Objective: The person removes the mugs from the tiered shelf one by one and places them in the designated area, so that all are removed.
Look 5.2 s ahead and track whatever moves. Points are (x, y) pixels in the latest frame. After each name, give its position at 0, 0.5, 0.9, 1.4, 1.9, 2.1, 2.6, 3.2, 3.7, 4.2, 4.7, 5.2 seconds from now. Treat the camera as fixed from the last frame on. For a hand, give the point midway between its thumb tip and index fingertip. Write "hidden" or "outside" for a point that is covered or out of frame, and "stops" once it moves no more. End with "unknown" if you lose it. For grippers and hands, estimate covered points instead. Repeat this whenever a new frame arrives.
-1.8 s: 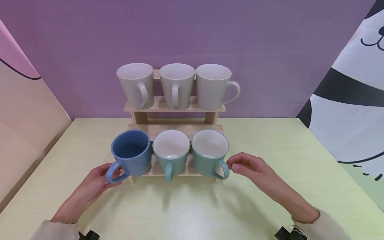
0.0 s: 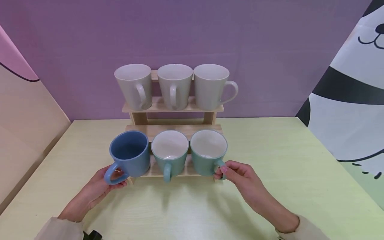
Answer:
teal mug with white interior: (208, 154) (208, 154) (208, 154) (209, 153) (210, 154) (210, 153) (211, 155) (224, 154) (235, 153) (244, 151) (248, 148) (250, 142)
right hand: (225, 169) (227, 162) (226, 155) (218, 149) (219, 148) (219, 147) (220, 148) (234, 149) (245, 148) (253, 145) (258, 142) (258, 136)

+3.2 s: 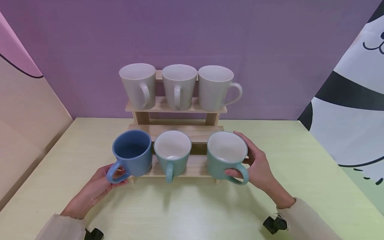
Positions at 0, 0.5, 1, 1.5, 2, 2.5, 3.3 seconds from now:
teal mug with white interior: (227, 156) (238, 155) (246, 153) (251, 150) (252, 144) (247, 136) (239, 127)
right hand: (236, 151) (248, 150) (256, 148) (260, 144) (261, 138) (256, 131) (247, 123)

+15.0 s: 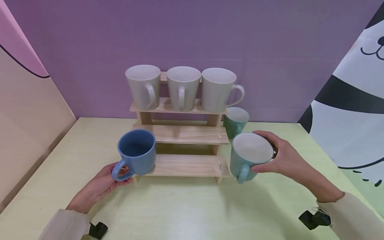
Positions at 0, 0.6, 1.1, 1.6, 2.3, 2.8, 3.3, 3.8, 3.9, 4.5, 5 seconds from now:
teal mug with white interior: (250, 157) (252, 155) (251, 152) (248, 151) (246, 150) stops
right hand: (257, 149) (259, 148) (258, 145) (255, 144) (254, 143) (254, 142) (255, 141) (259, 139) (260, 138) (248, 138) (232, 142)

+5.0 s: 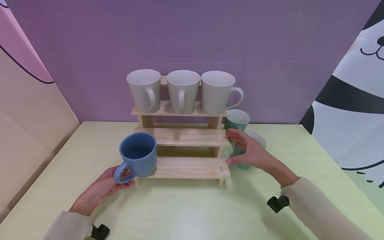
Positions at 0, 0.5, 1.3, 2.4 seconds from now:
right hand: (232, 143) (225, 142) (203, 140) (176, 145)

